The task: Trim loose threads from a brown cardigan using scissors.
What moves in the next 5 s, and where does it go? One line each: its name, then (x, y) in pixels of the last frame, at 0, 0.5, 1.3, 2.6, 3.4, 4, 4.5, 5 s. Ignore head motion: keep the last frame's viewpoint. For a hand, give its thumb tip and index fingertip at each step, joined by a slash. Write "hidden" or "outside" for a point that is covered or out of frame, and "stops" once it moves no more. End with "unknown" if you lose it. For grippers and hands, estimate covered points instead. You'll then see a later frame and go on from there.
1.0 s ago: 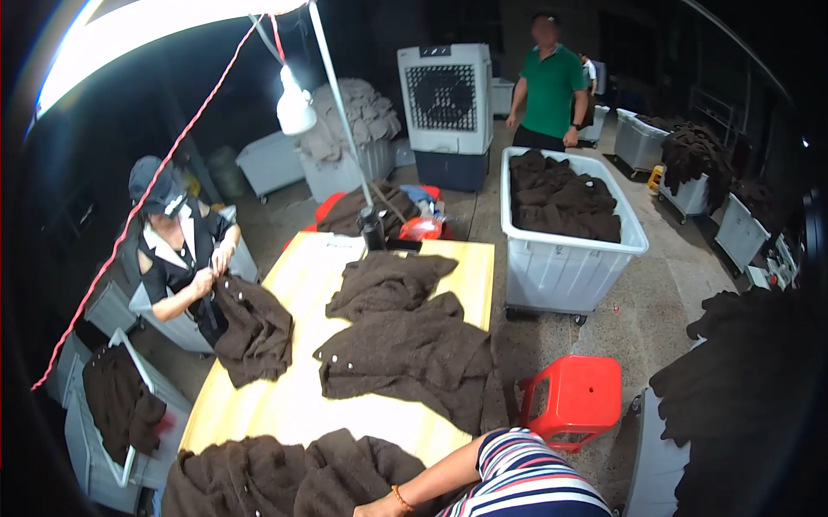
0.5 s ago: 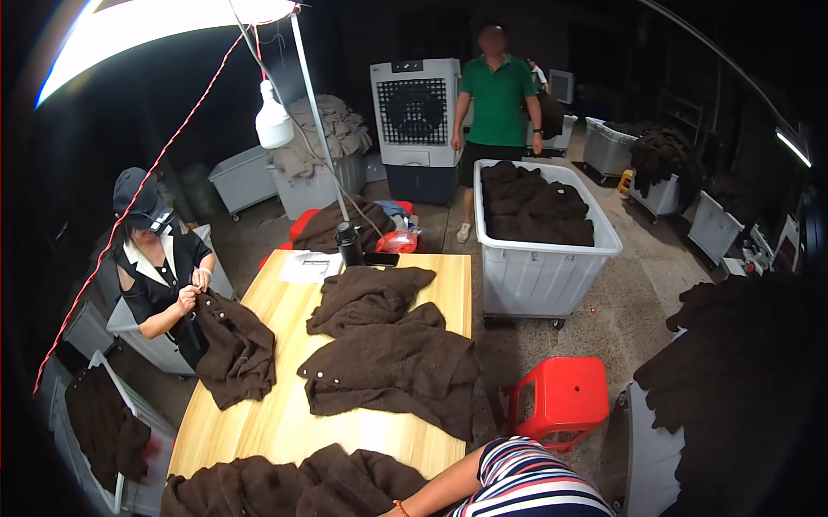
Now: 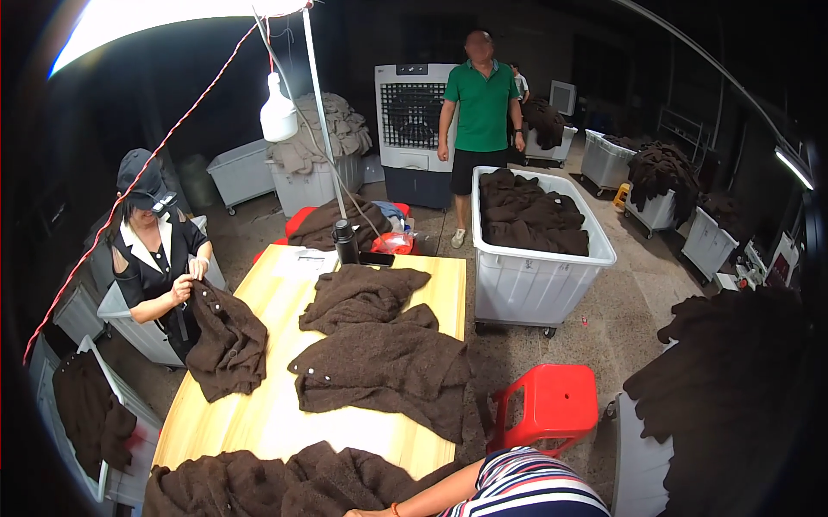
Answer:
brown knit cardigan: (343, 482) (335, 502) (346, 482) (349, 494) (342, 503) outside stops

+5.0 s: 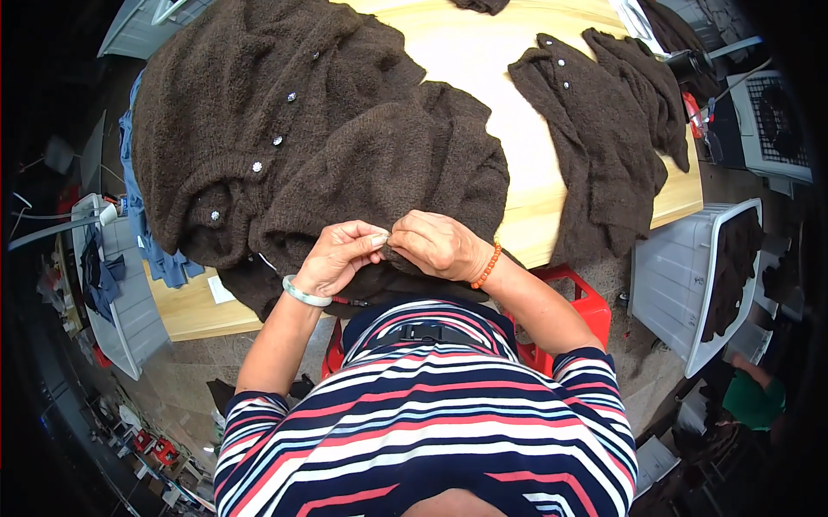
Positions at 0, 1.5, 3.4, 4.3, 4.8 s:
right hand: (399, 248)/(397, 237) (406, 233)/(404, 227) (405, 235)/(407, 235) (404, 233)/(404, 231) (400, 241)/(396, 203)

